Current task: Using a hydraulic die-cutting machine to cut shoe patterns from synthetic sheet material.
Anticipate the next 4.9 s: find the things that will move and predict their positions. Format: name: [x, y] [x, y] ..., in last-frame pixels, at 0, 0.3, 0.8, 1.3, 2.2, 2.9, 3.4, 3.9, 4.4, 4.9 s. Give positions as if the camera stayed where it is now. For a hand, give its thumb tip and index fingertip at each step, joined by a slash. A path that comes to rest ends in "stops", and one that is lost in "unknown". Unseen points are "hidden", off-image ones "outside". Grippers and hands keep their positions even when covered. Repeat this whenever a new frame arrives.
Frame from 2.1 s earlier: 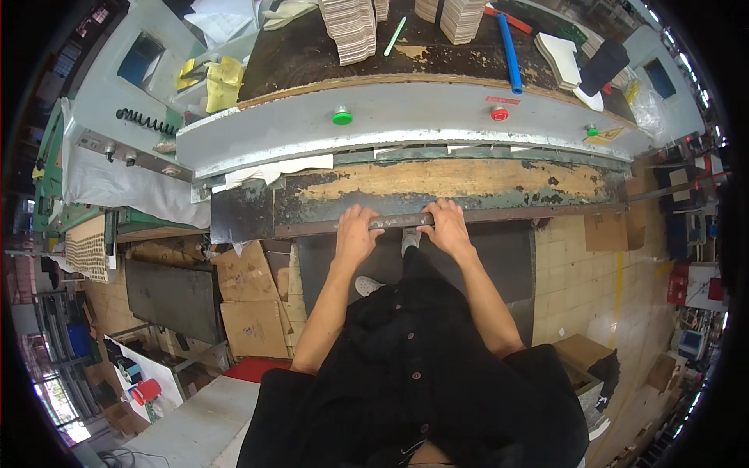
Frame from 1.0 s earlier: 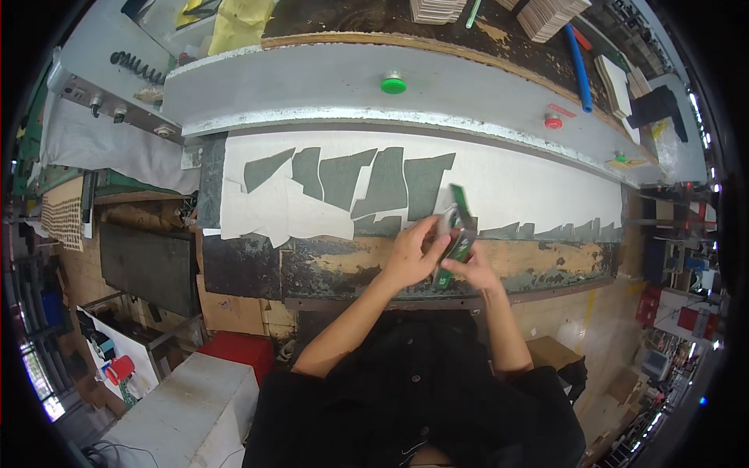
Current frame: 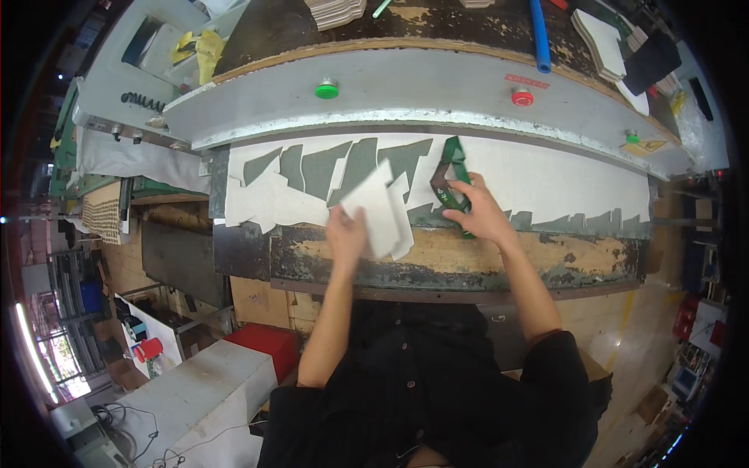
green metal cutting die: [452, 185] [454, 178] [446, 164] [440, 174] [437, 165] [433, 145] [433, 145] [433, 145] [481, 194] [485, 217]
worn sliding press table: [433, 253] [433, 253] [433, 253] [433, 253] [433, 253] [437, 190] [436, 190] [430, 234] [447, 257] [447, 257]
white synthetic sheet with cutouts: [468, 170] [468, 170] [468, 170] [468, 170] [468, 170] [468, 147] [466, 145] [468, 171] [474, 174] [474, 174]
bunch of white cut shoe pieces: [379, 213] [398, 217] [356, 195] stops
white cut shoe piece: hidden hidden hidden hidden hidden hidden hidden hidden [453, 197] [457, 218]
left hand: [359, 211]/[350, 205] [388, 216]/[367, 200] [384, 193]/[364, 162] [412, 209]/[408, 197] [411, 202]/[400, 177] [387, 193]/[375, 200] [401, 240]/[392, 223] [410, 234]/[393, 204] [422, 245]/[404, 210] [433, 226]/[436, 220]
right hand: [451, 211]/[448, 182] [479, 198]/[466, 186] [451, 192]/[466, 191] [453, 200]/[469, 192] [452, 203]/[466, 188] [447, 219]/[458, 221] [442, 244]/[453, 230] [437, 246]/[443, 228] [465, 216]/[471, 193] [472, 236]/[484, 225]

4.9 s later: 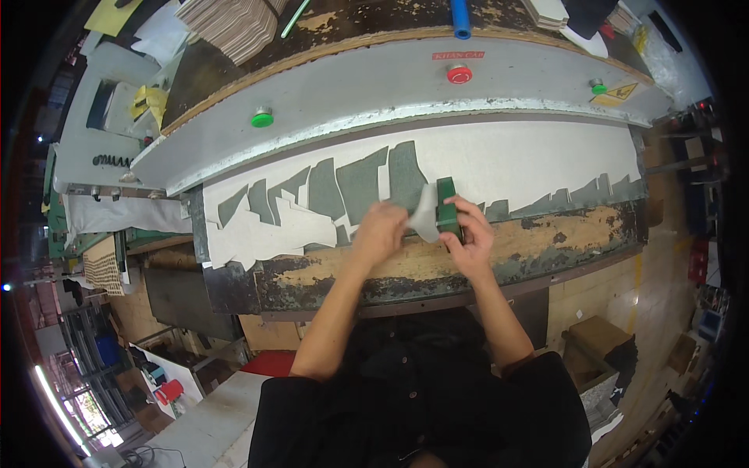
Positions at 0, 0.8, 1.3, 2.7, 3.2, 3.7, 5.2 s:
green metal cutting die: [447, 211] [486, 181] stops
red-handled scissors: hidden hidden hidden [609, 25] [609, 25] [593, 17] [352, 217]
white cut shoe piece: [424, 215] [376, 191] [376, 187] [431, 209] [388, 184] [379, 180] [411, 158]
left hand: [402, 228]/[404, 221] [391, 203]/[391, 201] [391, 202]/[391, 202] [405, 205]/[411, 197] [584, 48]/[587, 39] [590, 13]/[584, 7] [325, 233]/[327, 218]
right hand: [440, 233]/[450, 218] [446, 205]/[456, 195] [398, 210]/[406, 209] [408, 212]/[415, 203] [399, 199]/[403, 185] [381, 190]/[392, 183] [415, 173]/[415, 153]

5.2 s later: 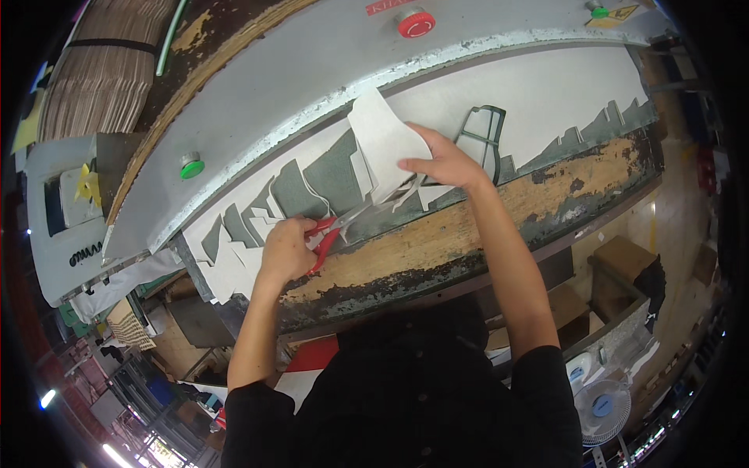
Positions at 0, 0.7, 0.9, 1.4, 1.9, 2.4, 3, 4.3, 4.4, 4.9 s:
red-handled scissors: [341, 222] [334, 218] [346, 206] [353, 181] [352, 185] [369, 188] [355, 177] [375, 273] stops
bunch of white cut shoe pieces: [292, 244] [292, 244] [292, 244] [292, 244] [292, 244] [292, 244] [292, 244] [291, 224] [274, 243] [270, 243]
white cut shoe piece: [386, 140] [415, 133] [412, 136] [394, 131] [383, 144] [392, 142] [388, 141] [421, 338] [448, 327] [459, 316]
left hand: [316, 250]/[315, 231] [313, 248]/[308, 227] [323, 235]/[319, 218] [327, 195]/[331, 175] [323, 214]/[327, 192] [348, 227]/[344, 211] [311, 176]/[322, 159] [301, 227]/[282, 226] [286, 236]/[270, 238] [285, 233]/[276, 229]
right hand: [395, 159]/[390, 132] [401, 150]/[406, 141] [399, 148]/[405, 134] [385, 143]/[392, 127] [380, 139]/[381, 123] [390, 140]/[390, 129] [387, 136]/[385, 122] [499, 356]/[470, 342] [562, 345]/[500, 346] [472, 329]/[467, 307]

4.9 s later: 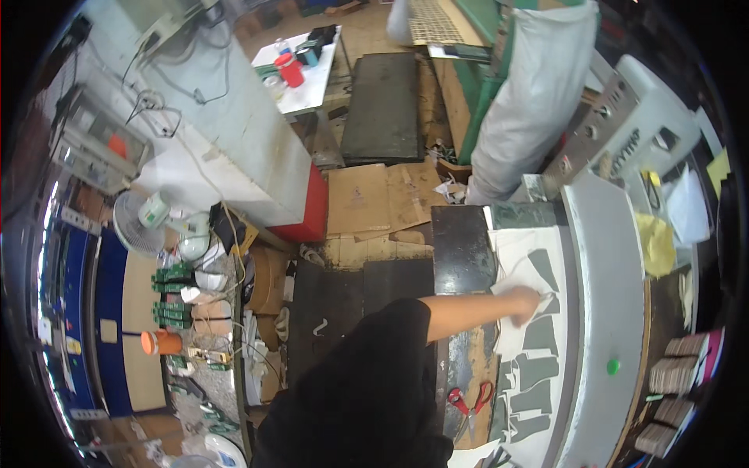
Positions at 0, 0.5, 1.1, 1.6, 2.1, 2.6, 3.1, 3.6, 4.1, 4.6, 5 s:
bunch of white cut shoe pieces: [517, 314] [516, 314] [520, 264] [533, 272] outside outside outside outside outside stops
white cut shoe piece: outside outside outside outside [470, 458] hidden hidden hidden hidden hidden hidden
left hand: [514, 325]/[517, 313] [515, 319]/[523, 308] [517, 258]/[517, 227] [511, 269]/[516, 244] [476, 457]/[512, 455] outside outside [477, 446]/[489, 433] [468, 467]/[483, 453] outside [440, 464]/[457, 467]
right hand: outside/[433, 467] outside/[443, 464] outside outside [462, 467]/[484, 446] outside outside outside outside outside outside

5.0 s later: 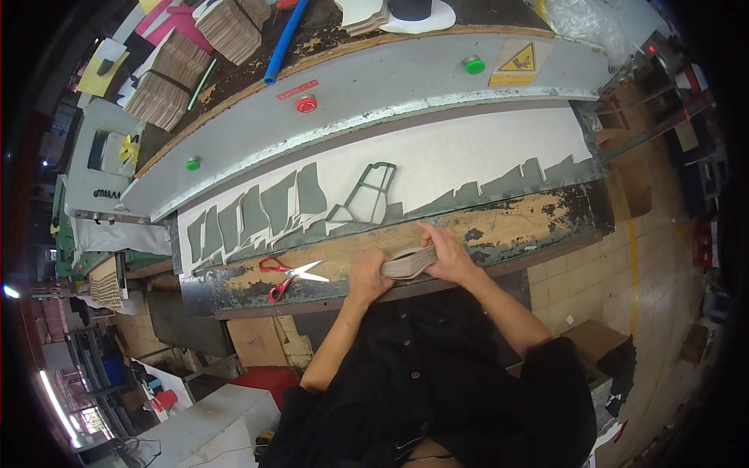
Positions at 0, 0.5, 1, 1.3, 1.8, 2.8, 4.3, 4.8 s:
bunch of white cut shoe pieces: [408, 263] [406, 262] [394, 267] [369, 224] [220, 88] [206, 86] [217, 105] [224, 93]
small stack of white shoe pieces: [362, 14] [362, 14] [362, 14] [362, 14] [362, 14] [370, 8] [213, 86] [224, 78]
left hand: [392, 275]/[386, 256] [399, 277]/[388, 240] [383, 280]/[379, 260] [344, 247]/[336, 226] [197, 104]/[180, 105] [210, 119]/[178, 59] [205, 130]/[195, 63] [202, 130]/[208, 62]
right hand: [416, 270]/[417, 222] [406, 279]/[405, 243] [415, 264]/[406, 250] [410, 219]/[398, 203] [250, 69]/[254, 58] [331, 5]/outside [234, 105]/[238, 50] [252, 86]/[239, 46]

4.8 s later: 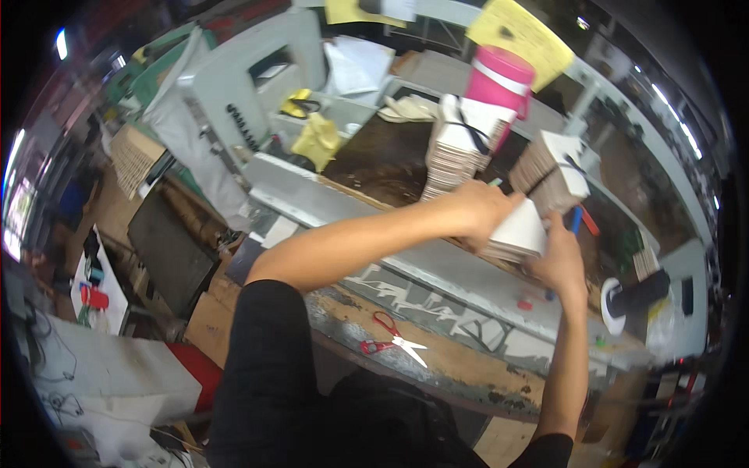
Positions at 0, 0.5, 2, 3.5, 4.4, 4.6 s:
green metal cutting die: [480, 330] [480, 330] [480, 330] [472, 362] [480, 356] [473, 324]
worn sliding press table: [445, 359] [445, 359] [431, 357] [457, 381] stops
white synthetic sheet with cutouts: [472, 328] [472, 328] [471, 321] [495, 328] stops
bunch of white cut shoe pieces: [511, 245] [523, 235] [495, 228] stops
small stack of white shoe pieces: [518, 229] [527, 225] [499, 212] stops
left hand: [471, 249]/[515, 195] [482, 242]/[525, 182] [406, 396]/[412, 382] [466, 390]/[463, 363] [481, 293]/[488, 277] [412, 356]/[409, 351]
right hand: [528, 261]/[544, 218] [523, 253]/[535, 201] [485, 315]/[512, 292] [453, 389]/[459, 376] [465, 364]/[477, 365] [461, 329]/[475, 333]

